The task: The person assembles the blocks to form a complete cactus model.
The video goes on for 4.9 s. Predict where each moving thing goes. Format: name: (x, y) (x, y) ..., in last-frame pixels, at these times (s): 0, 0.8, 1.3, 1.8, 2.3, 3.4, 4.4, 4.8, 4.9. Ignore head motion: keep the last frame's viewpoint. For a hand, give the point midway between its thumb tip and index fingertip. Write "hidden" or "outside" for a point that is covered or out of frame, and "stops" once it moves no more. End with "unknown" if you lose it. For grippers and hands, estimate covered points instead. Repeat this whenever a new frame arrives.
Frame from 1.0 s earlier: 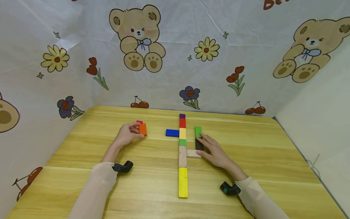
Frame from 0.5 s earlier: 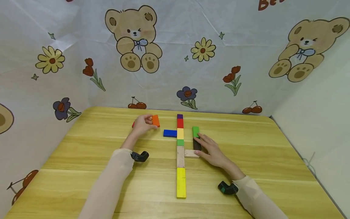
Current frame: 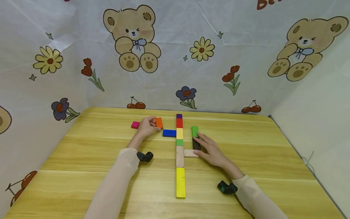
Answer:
left hand: (160, 123) (162, 125) (162, 125) (163, 126) (164, 126) (163, 125) (137, 122) stops

